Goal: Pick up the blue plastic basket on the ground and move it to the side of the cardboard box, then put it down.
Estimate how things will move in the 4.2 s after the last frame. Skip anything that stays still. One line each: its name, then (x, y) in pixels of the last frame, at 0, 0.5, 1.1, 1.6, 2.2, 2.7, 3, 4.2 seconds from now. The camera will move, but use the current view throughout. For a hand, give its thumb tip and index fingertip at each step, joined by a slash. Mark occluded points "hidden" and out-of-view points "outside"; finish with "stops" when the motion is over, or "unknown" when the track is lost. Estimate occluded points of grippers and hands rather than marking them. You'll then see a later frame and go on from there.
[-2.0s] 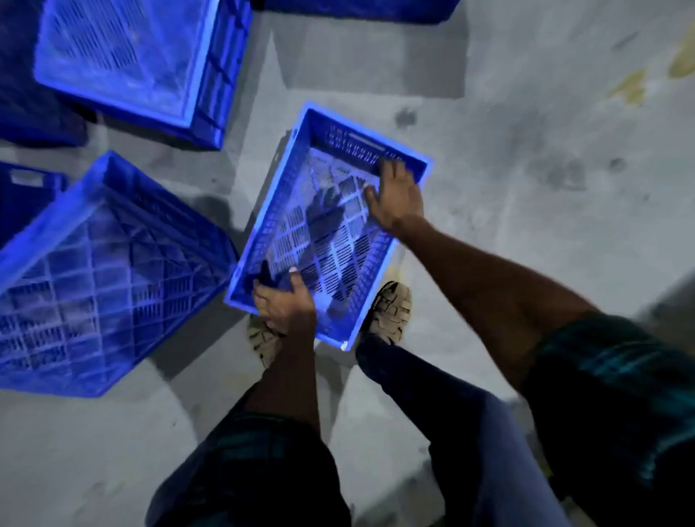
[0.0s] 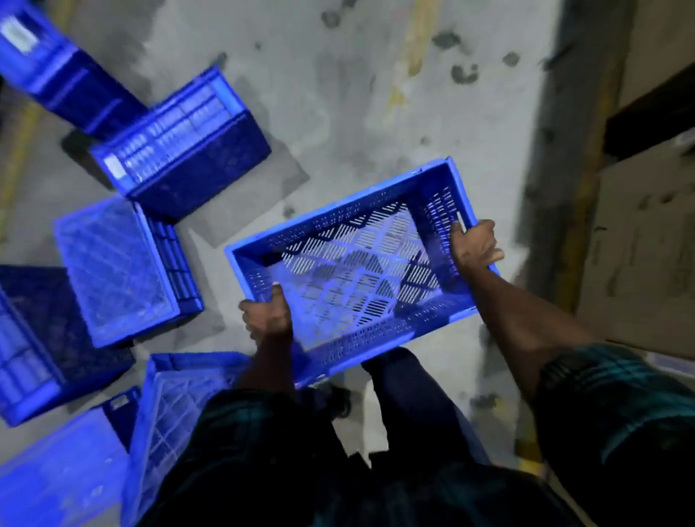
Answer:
blue basket with lattice bottom: (356, 272) (376, 228) (382, 93) (438, 63) (483, 124) (479, 171) (483, 180) (488, 174)
left hand: (279, 287)/(256, 309) (284, 160)/(265, 174) outside outside outside (524, 92)/(512, 88) (517, 112)/(518, 102) (507, 125)/(519, 110)
right hand: (461, 224)/(479, 229) (506, 228)/(518, 248) (501, 126)/(506, 149) (529, 99)/(529, 132) (520, 169)/(510, 195) (500, 202)/(486, 220) (494, 207)/(482, 225) (485, 199)/(487, 219)

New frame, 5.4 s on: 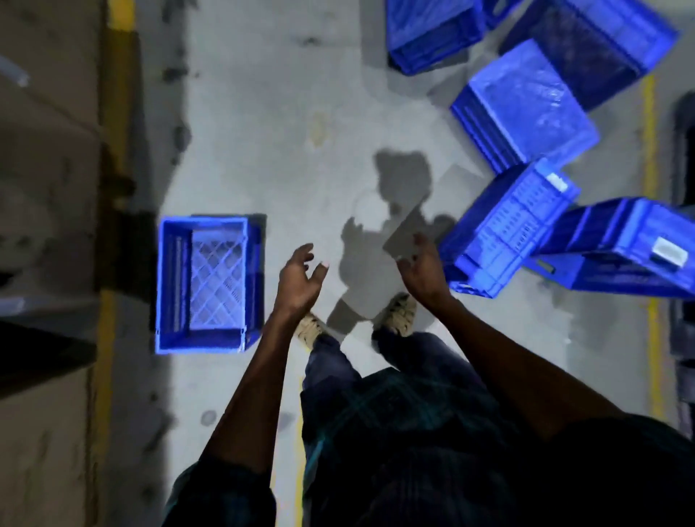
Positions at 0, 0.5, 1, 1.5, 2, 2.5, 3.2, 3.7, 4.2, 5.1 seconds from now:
blue basket with solid bottom: (621, 248) (621, 248) (621, 248) (621, 248) (626, 248) (639, 264) (658, 323) (661, 330) (612, 363) (444, 357)
left hand: (326, 265)/(313, 250) (537, 215)/(530, 197) (618, 209)/(609, 193) (657, 261)/(642, 243) (643, 269)/(630, 251) (630, 306)/(615, 286) (607, 384)/(579, 367) (592, 387)/(555, 377) (519, 437)/(483, 440) (413, 470)/(405, 477)
right hand: (399, 260)/(415, 240) (590, 261)/(600, 255) (641, 264)/(642, 266) (691, 294)/(694, 289) (652, 274)/(662, 262) (684, 273)/(688, 264) outside outside outside (589, 312)/(591, 318)

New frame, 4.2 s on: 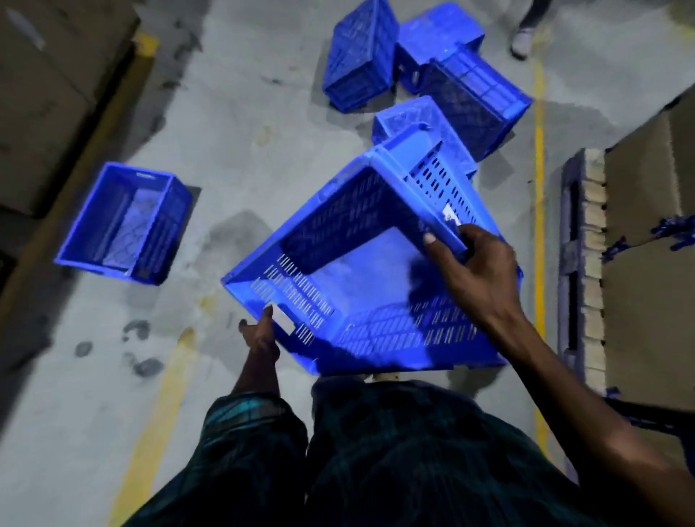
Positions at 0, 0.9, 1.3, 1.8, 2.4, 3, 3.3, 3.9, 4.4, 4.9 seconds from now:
blue basket with solid bottom: (369, 261) (241, 243) (183, 193) (130, 168) (100, 163) (115, 191) (109, 201) (110, 209) (110, 212) (103, 209)
left hand: (273, 306)/(254, 319) (165, 306)/(159, 315) (104, 248)/(99, 258) (37, 210)/(37, 223) outside/(10, 203) (41, 222)/(49, 232) (40, 232)/(43, 244) (44, 237)/(41, 247) (77, 251)/(77, 264) (85, 247)/(76, 259)
right hand: (431, 236)/(449, 259) (265, 132)/(281, 150) (191, 67)/(209, 85) (112, 46)/(129, 60) (78, 65)/(91, 69) (78, 111)/(102, 117) (78, 130)/(97, 132) (89, 148)/(103, 147) (135, 156)/(138, 149) (128, 148)/(132, 149)

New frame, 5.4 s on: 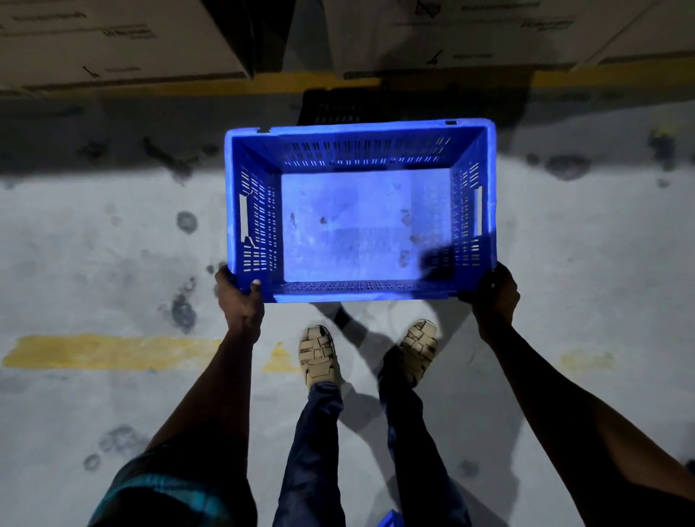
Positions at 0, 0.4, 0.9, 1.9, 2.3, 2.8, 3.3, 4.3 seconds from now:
left hand: (256, 282)/(234, 271) (249, 282)/(234, 270) (254, 286)/(237, 274) (251, 291)/(244, 275) (298, 300)/(269, 270) (417, 403)/(419, 355) outside outside
right hand: (486, 271)/(483, 268) (482, 280)/(487, 263) (472, 290)/(492, 269) (492, 283)/(497, 270) (483, 295)/(511, 292) (501, 457)/(518, 452) outside outside

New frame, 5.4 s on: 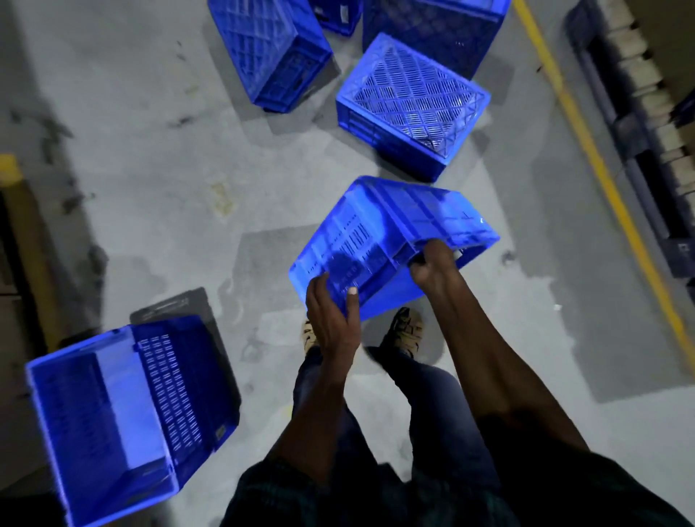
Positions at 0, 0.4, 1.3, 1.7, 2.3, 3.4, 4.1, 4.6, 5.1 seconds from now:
blue basket with lattice bottom and label: (391, 248) (374, 243) (364, 205) (336, 187) (207, 174) (70, 283) outside outside (27, 464)
left hand: (351, 287)/(329, 275) (365, 295)/(337, 279) (337, 194)/(334, 174) (231, 170)/(212, 196) (24, 175)/(39, 229) outside outside outside outside
right hand: (417, 244)/(420, 225) (436, 237)/(441, 216) (503, 244)/(501, 248) (484, 193)/(485, 208) (362, 128)/(369, 128) (29, 119)/(19, 95) outside outside outside

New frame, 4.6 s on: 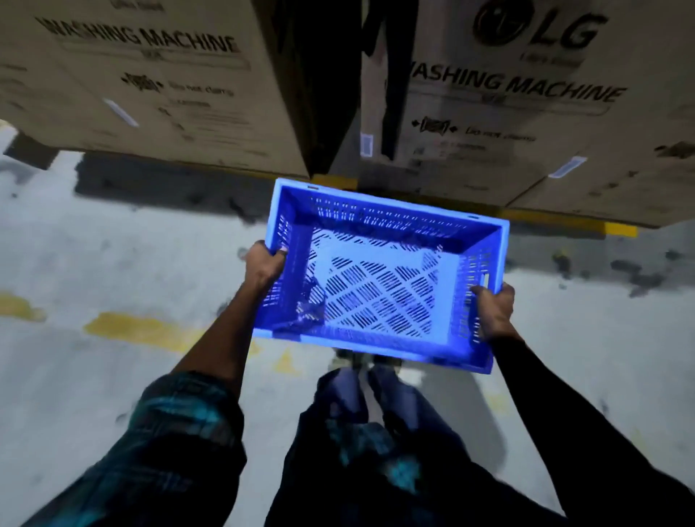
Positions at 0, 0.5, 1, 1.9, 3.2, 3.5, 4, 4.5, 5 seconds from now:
blue basket with lattice bottom and label: (382, 277) (366, 252) (370, 255) (367, 261) (355, 259) (355, 259) (355, 259) (355, 259) hidden
left hand: (284, 250)/(276, 252) (294, 233)/(288, 231) (301, 237)/(290, 230) (305, 238)/(290, 237) (348, 283)/(349, 271) (417, 330)/(423, 316) outside outside outside
right hand: (471, 290)/(485, 286) (437, 255)/(449, 252) (446, 260)/(455, 258) (444, 273)/(453, 271) (417, 341)/(444, 332) (460, 418)/(488, 413) outside outside outside

